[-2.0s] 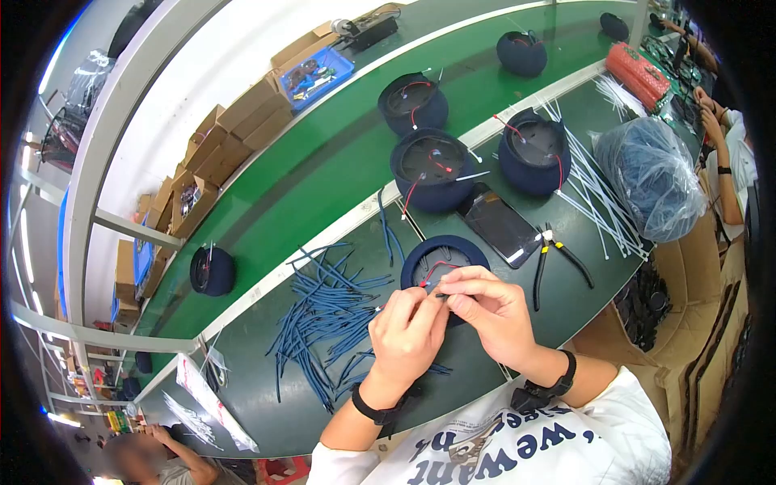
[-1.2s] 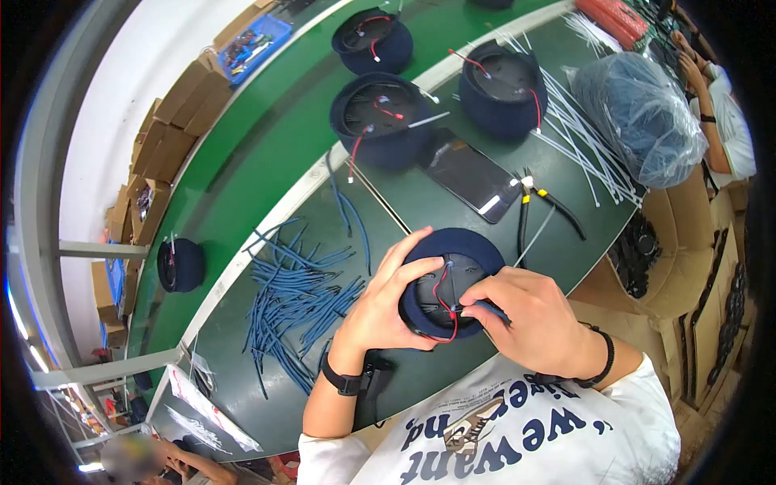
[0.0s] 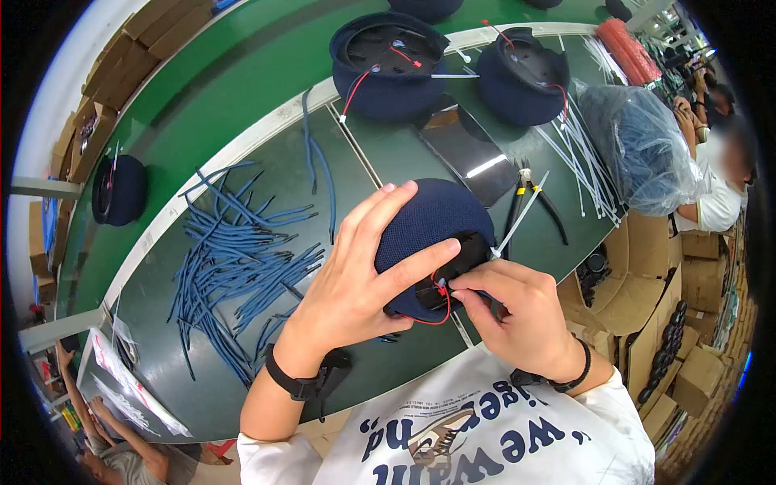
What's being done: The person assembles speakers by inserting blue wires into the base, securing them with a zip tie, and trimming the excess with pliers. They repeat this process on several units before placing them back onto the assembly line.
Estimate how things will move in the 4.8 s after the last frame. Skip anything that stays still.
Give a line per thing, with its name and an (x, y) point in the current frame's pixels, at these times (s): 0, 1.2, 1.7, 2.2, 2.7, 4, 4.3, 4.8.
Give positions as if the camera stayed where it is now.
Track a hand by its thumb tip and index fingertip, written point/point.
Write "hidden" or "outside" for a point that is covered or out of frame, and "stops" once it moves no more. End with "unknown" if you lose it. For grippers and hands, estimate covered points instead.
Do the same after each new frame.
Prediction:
navy fabric-covered speaker: (435, 250) (434, 247) (171, 53) outside stops
navy fabric-covered speaker: (426, 7) (426, 7) (426, 7) outside (615, 66) (587, 151) stops
navy fabric-covered speaker: (119, 189) (119, 189) (119, 189) (119, 189) (140, 133) (390, 224) stops
short blue cord: (449, 286) (451, 272) (184, 4) outside stops
left hand: (407, 316)/(454, 247) (414, 307)/(445, 227) (255, 154)/(163, 79) (206, 116)/(122, 92) (171, 162)/(109, 122) (434, 297)/(436, 285) (428, 290)/(431, 284) (443, 290)/(444, 276)
right hand: (464, 295)/(459, 284) (466, 324)/(456, 294) outside outside (581, 74)/(619, 27) (471, 278)/(457, 273) (468, 274)/(451, 273) (461, 285)/(458, 274)

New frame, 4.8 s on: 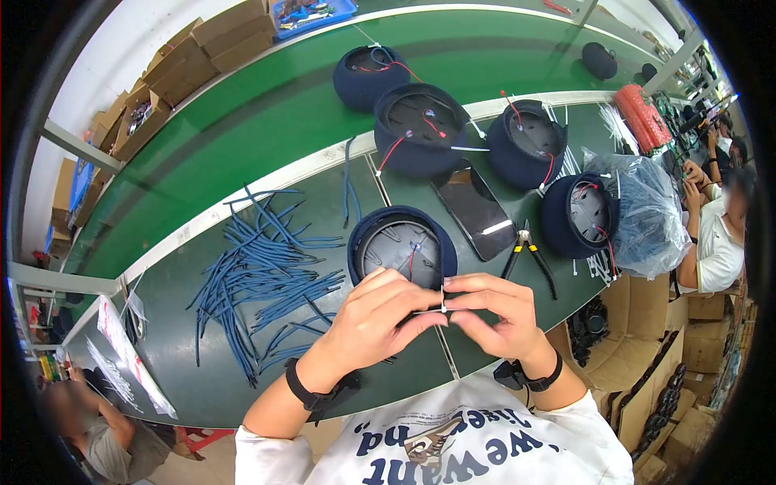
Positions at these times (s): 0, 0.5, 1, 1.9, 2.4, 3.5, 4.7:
navy fabric-covered speaker: (401, 250) (401, 250) (383, 283) (388, 275) (389, 269) (399, 274) (395, 280)
left hand: (437, 318)/(439, 305) (373, 250)/(347, 228) (356, 225)/(352, 224) (356, 251)/(352, 242) (380, 340)/(383, 315) (404, 336)/(371, 215) (393, 330)/(374, 268)
right hand: (452, 316)/(450, 306) (488, 267)/(481, 250) (386, 235)/(385, 225) (398, 235)/(406, 226) (419, 366)/(432, 338) (438, 314)/(442, 216) (440, 345)/(440, 295)

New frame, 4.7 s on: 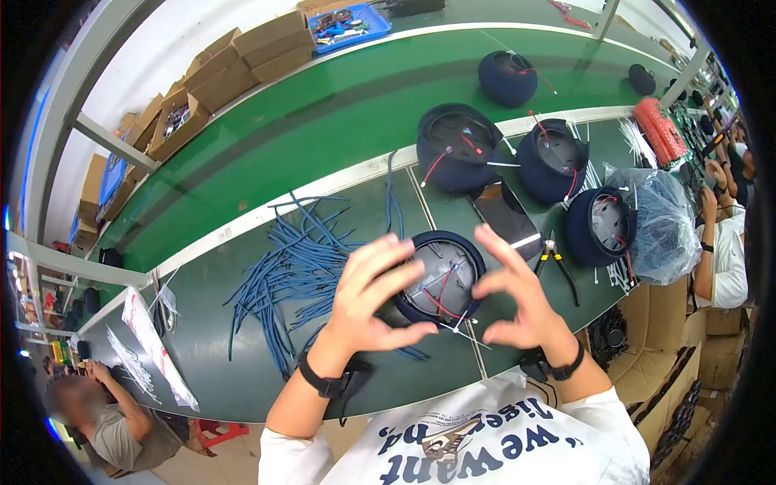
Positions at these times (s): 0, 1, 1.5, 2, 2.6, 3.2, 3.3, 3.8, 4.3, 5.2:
left hand: (435, 324)/(422, 266) (410, 242)/(408, 238) (406, 271)/(403, 250) (442, 336)/(457, 324) (402, 257)/(414, 231) (405, 256)/(421, 236) (406, 260)/(420, 236) (417, 310)/(427, 260) (421, 306)/(405, 298) (402, 273)/(411, 247)
right hand: (476, 339)/(477, 293) (434, 247)/(444, 238) (446, 255)/(454, 239) (473, 347)/(485, 334) (446, 248)/(447, 242) (446, 260)/(434, 241) (449, 263)/(436, 254) (450, 297)/(437, 256) (453, 307)/(462, 296) (455, 269)/(452, 240)

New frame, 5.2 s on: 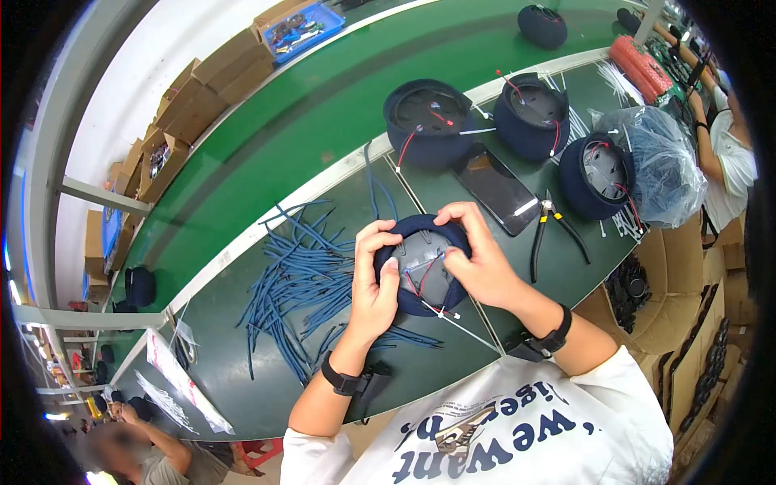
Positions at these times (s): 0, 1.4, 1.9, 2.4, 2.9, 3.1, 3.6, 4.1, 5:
short blue cord: hidden hidden hidden hidden (302, 249) (283, 241) (471, 247) (465, 256) (465, 247)
left hand: (394, 264)/(397, 236) (433, 326)/(392, 235) (441, 315)/(448, 303) (412, 283)/(387, 225) (310, 257)/(306, 246) (299, 249)/(297, 230) (432, 240)/(434, 224) (455, 261)/(452, 242) (423, 311)/(415, 249)
right hand: (448, 250)/(439, 221) (465, 304)/(455, 215) (463, 312)/(473, 300) (463, 313)/(453, 235) (513, 253)/(494, 206) (479, 295)/(453, 303) (554, 187)/(529, 198) (468, 252)/(474, 232) (465, 255)/(455, 242)

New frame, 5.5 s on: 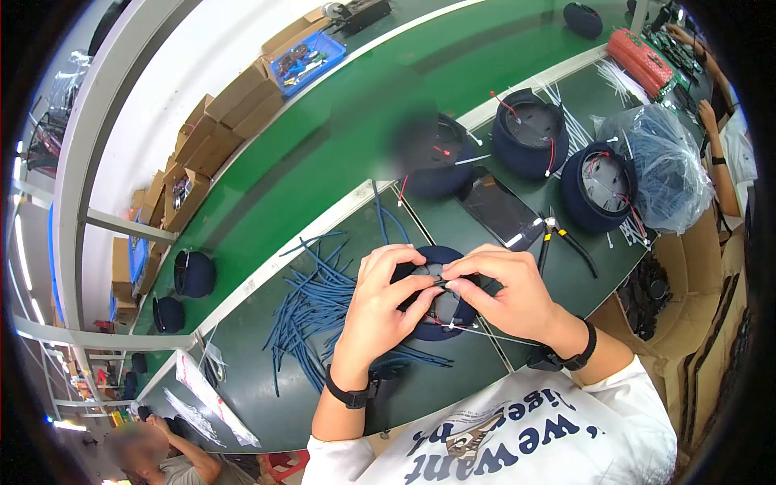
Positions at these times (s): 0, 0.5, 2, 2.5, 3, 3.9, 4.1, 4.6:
navy fabric-covered speaker: (435, 292) (444, 307) (435, 270) (243, 216) (313, 164) stops
navy fabric-covered speaker: (194, 273) (194, 273) (194, 273) (194, 273) (218, 244) (454, 243) stops
short blue cord: (444, 281) (495, 311) (454, 307) hidden hidden hidden hidden hidden
left hand: (431, 295)/(433, 280) (442, 369)/(424, 282) (438, 325)/(447, 277) (315, 204)/(265, 189) (233, 256)/(205, 254) (465, 317)/(467, 289) (472, 304)/(471, 292) (473, 300)/(471, 291)
right hand: (456, 283)/(450, 275) (486, 315)/(475, 305) (464, 321)/(459, 305) (460, 307)/(459, 308) (464, 304)/(464, 302) (503, 286)/(491, 279) (502, 286)/(494, 282) (495, 285)/(490, 282)

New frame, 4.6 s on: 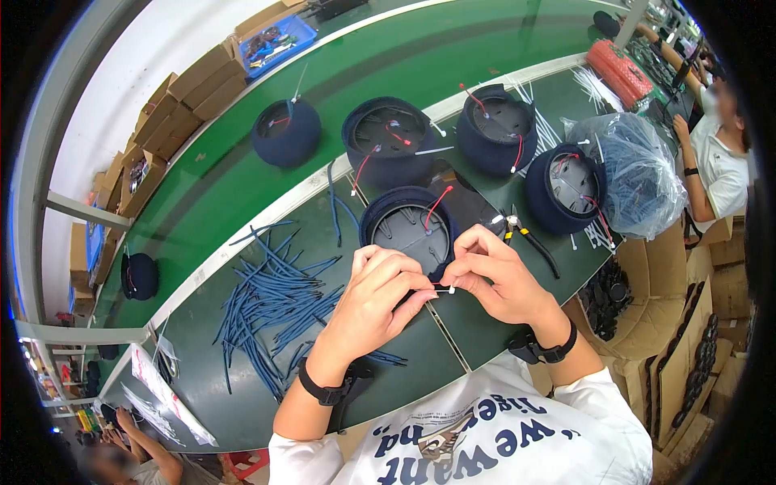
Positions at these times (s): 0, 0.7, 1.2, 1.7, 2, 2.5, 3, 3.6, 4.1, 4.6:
navy fabric-covered speaker: (407, 230) (407, 230) (411, 245) (411, 256) (410, 251) (414, 252) (410, 254) (413, 257) (407, 252) (406, 260)
left hand: (429, 298)/(427, 289) (430, 295)/(439, 289) (398, 206)/(383, 197) (386, 216)/(384, 205) (383, 293)/(374, 275) (422, 309)/(382, 207) (420, 320)/(384, 207) (423, 304)/(398, 221) (429, 315)/(436, 303) (375, 257)/(373, 235)
right hand: (453, 283)/(447, 280) (457, 291)/(459, 288) (416, 201)/(426, 195) (415, 221)/(429, 203) (475, 252)/(481, 247) (439, 305)/(437, 200) (443, 295)/(426, 206) (441, 292)/(428, 221) (450, 321)/(461, 313) (486, 254)/(488, 258)

